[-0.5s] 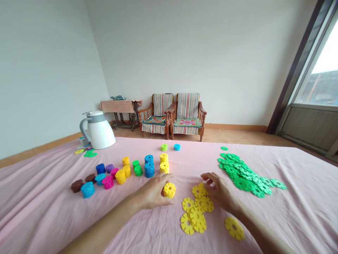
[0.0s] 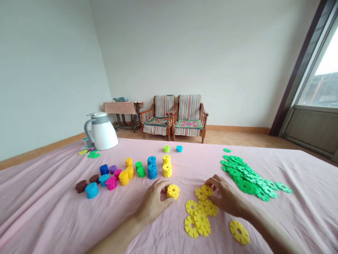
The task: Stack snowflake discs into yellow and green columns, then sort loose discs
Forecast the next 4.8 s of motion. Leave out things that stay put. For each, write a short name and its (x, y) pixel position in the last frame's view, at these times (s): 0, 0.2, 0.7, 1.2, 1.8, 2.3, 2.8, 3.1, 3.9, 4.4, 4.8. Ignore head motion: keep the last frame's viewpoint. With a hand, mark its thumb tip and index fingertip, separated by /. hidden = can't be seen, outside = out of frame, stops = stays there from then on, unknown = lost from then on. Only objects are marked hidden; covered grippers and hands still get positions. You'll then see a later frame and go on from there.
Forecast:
yellow snowflake disc: (208, 190) (207, 187) (180, 185) (174, 188) stops
left hand: (172, 199)/(174, 186) (173, 199)/(174, 187) (175, 199)/(175, 187) (168, 198)/(171, 185) (133, 168)/(135, 162) (136, 172)/(139, 164) (136, 171)/(140, 165) (137, 172)/(140, 165) (172, 196)/(171, 181) (173, 198)/(174, 184) (173, 199)/(176, 183)
right hand: (215, 195)/(206, 189) (212, 193)/(207, 187) (183, 190)/(181, 186) (180, 191)/(178, 184) (187, 186)/(184, 187) (188, 187)/(184, 188) (188, 187)/(184, 188) (188, 187)/(184, 188) (191, 183)/(185, 182) (213, 196)/(206, 189) (212, 196)/(206, 189)

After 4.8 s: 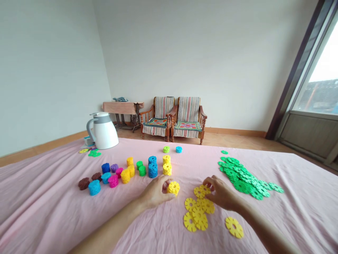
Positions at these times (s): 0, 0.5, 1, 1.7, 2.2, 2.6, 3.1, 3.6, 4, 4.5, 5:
yellow snowflake disc: (206, 189) (198, 185) (173, 186) stops
yellow snowflake disc: (199, 192) (199, 192) (199, 192) (199, 192) (199, 192) (199, 192) (199, 192) (194, 191) (193, 189) (180, 193) (176, 190)
left hand: (173, 197)/(175, 182) (175, 197)/(177, 182) (171, 197)/(169, 188) (169, 198)/(165, 197) (168, 198)/(164, 196) (169, 198)/(164, 196) (170, 198)/(163, 196) (169, 198)/(164, 196) (170, 193)/(165, 191) (159, 184)/(165, 187) (160, 187)/(165, 191)
right hand: (210, 195)/(203, 188) (201, 190)/(201, 185) (176, 190)/(176, 183) (183, 192)/(177, 182) (181, 194)/(176, 184) (194, 188)/(187, 183) (205, 197)/(199, 191) (199, 197)/(194, 187) (195, 189)/(194, 187) (187, 189)/(182, 192) (182, 187)/(177, 190)

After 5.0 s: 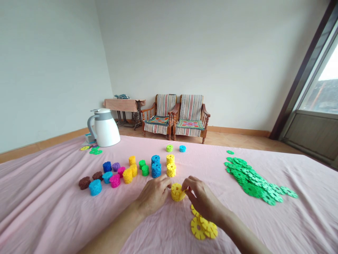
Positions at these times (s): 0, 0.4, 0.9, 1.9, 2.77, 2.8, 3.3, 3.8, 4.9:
yellow snowflake disc: (206, 220) (206, 220) (206, 220) (206, 220) (208, 220) (208, 220) (179, 187) (177, 187) (189, 205)
left hand: (165, 189)/(170, 192) (168, 183)/(172, 180) (191, 211)/(190, 188) (182, 195)/(180, 185) (212, 241)/(213, 219) (212, 240)/(213, 219) (180, 192)/(182, 183) (178, 193)/(179, 183) (193, 222)/(207, 212)
right hand: (189, 190)/(183, 193) (191, 186)/(187, 188) (187, 191)/(187, 191) (220, 188)/(218, 190) stops

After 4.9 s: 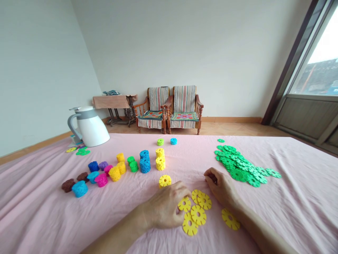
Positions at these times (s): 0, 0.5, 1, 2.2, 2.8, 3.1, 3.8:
yellow snowflake disc: (184, 204) (182, 211) (165, 176) (165, 181) (165, 181) (179, 203) (179, 206)
left hand: (179, 213)/(193, 202) (176, 218)/(182, 208) (161, 181)/(164, 172) (192, 207)/(202, 200) (160, 178)/(166, 174) (162, 193)/(164, 174) (165, 192)/(166, 175)
right hand: (208, 178)/(205, 179) (208, 178)/(206, 179) (208, 178)/(205, 179) (209, 176)/(206, 178) (198, 188)/(193, 187) (182, 212)/(175, 192) (180, 200)/(177, 198)

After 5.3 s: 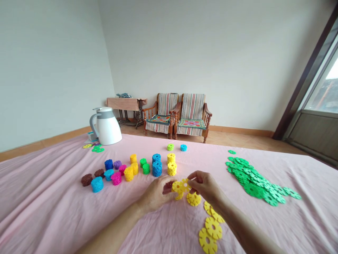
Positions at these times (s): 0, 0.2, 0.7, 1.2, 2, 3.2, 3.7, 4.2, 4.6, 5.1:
yellow snowflake disc: (194, 198) (194, 198) (194, 198) (194, 198) (194, 198) (193, 186) (200, 194) (179, 185) stops
left hand: (181, 194)/(181, 182) (181, 194)/(180, 184) (178, 200)/(179, 182) (177, 198)/(179, 178) (180, 196)/(180, 174) (193, 196)/(198, 188) (195, 201)/(202, 190) (176, 190)/(183, 177) (177, 192)/(184, 180) (202, 216)/(206, 210)
right hand: (189, 182)/(188, 182) (184, 182)/(183, 183) (191, 191)/(182, 181) (190, 193)/(181, 183) (226, 187)/(220, 184) stops

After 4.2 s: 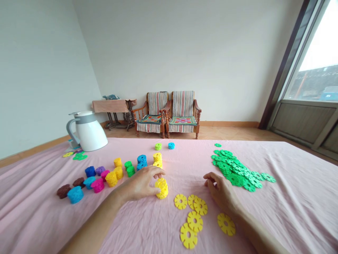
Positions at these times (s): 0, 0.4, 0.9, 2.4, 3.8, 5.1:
yellow snowflake disc: (181, 202) (181, 202) (182, 202) (162, 185) (162, 186) hidden
yellow snowflake disc: (189, 235) (189, 235) (189, 235) (189, 235) hidden (162, 186)
left hand: (158, 190)/(166, 176) (159, 193)/(167, 179) (184, 213)/(188, 206) (161, 191)/(168, 175) (195, 219)/(199, 221) (147, 201)/(152, 207)
right hand: (209, 181)/(203, 180) (209, 182)/(203, 180) (209, 182)/(203, 180) (209, 182)/(203, 180) (217, 224)/(205, 215) (175, 190)/(170, 193)

